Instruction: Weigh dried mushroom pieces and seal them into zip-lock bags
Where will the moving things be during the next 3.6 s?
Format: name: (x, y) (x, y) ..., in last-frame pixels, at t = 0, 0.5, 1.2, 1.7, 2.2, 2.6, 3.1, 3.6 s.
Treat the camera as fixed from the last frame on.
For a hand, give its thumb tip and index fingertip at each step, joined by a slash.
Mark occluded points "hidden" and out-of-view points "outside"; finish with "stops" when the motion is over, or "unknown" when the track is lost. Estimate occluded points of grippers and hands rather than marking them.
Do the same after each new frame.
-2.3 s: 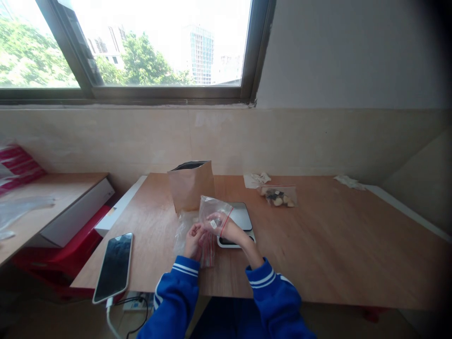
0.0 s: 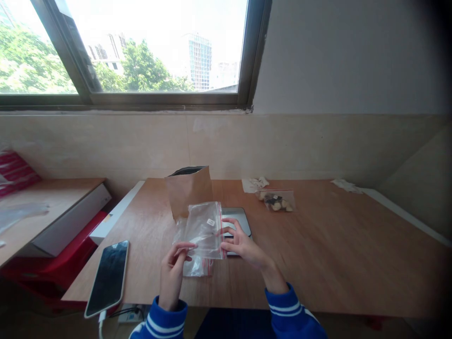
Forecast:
clear zip-lock bag: (205, 230) (199, 240) stops
clear zip-lock bag: (278, 202) (278, 202) (272, 215) (235, 251) (222, 241) (221, 241) (223, 239) (219, 226)
handful of dried mushroom pieces: (278, 203) (276, 210) (273, 219) (240, 257) hidden hidden hidden (216, 227)
left hand: (187, 248)/(188, 245) (173, 252)/(179, 241) (203, 248)/(207, 233) (229, 237)/(221, 241) (220, 230)/(222, 237) (224, 231)/(220, 243) (221, 236)/(217, 246) (200, 224)/(211, 230)
right hand: (224, 244)/(224, 223) (271, 213)/(276, 201) (282, 219)/(280, 217) (251, 233)/(250, 231) (222, 240)/(222, 247) (224, 235)/(226, 245) (235, 233)/(242, 243) (241, 212)/(238, 226)

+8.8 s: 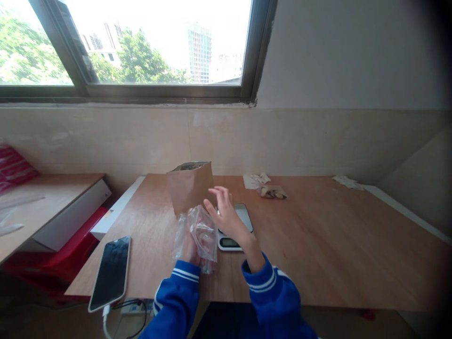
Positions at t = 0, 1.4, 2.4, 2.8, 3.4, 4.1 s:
clear zip-lock bag: (202, 234) (255, 239) (198, 240) stops
clear zip-lock bag: (273, 192) (273, 192) (273, 192) (266, 203) (249, 231) (227, 230)
handful of dried mushroom pieces: (273, 194) (273, 194) hidden hidden (255, 232) (224, 228)
left hand: (195, 223)/(204, 220) (189, 230)/(182, 224) (209, 246)/(206, 228) (202, 247)/(200, 230) (212, 234)/(211, 221) (229, 246)/(231, 242)
right hand: (207, 200)/(207, 190) (267, 222)/(259, 223) (258, 198)/(258, 192) unknown

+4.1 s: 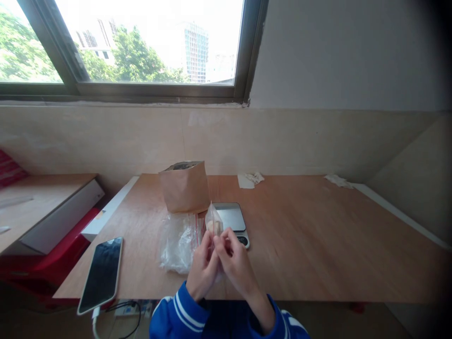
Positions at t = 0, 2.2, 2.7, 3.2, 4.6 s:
clear zip-lock bag: (214, 229) (193, 224) (188, 221) (189, 227) (188, 228)
handful of dried mushroom pieces: (215, 228) hidden (198, 219) (204, 180) (186, 166)
left hand: (219, 245)/(222, 242) (189, 223)/(188, 216) (185, 220)/(180, 211) (185, 224)/(190, 218) (184, 226)/(191, 220)

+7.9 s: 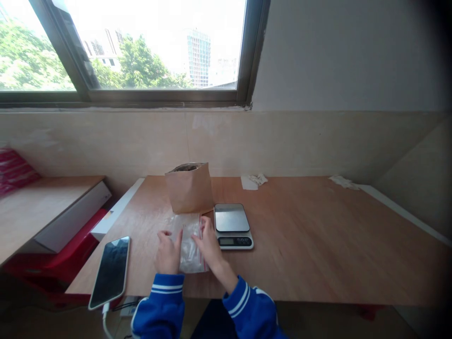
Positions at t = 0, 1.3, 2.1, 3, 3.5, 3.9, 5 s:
clear zip-lock bag: (188, 240) (204, 237) stops
left hand: (179, 230)/(169, 234) (214, 240)/(221, 235) (183, 239)/(187, 235) (184, 155)/(187, 149) (199, 164)/(197, 168) (202, 166)/(199, 169) (205, 165)/(202, 167)
right hand: (193, 236)/(198, 220) (248, 243)/(239, 243) (267, 232)/(262, 231) stops

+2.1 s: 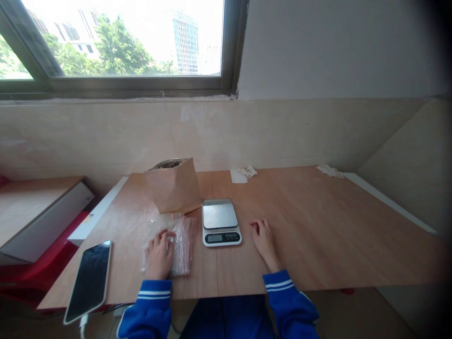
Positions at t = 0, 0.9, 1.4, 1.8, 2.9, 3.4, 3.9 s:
handful of dried mushroom pieces: hidden hidden hidden hidden (182, 163) (196, 156) (219, 212)
left hand: (169, 241)/(173, 236) (159, 152)/(163, 145) (182, 161)/(181, 165) (186, 163)/(183, 166) (187, 161)/(185, 164) (198, 161)/(197, 154) (223, 203)/(226, 201)

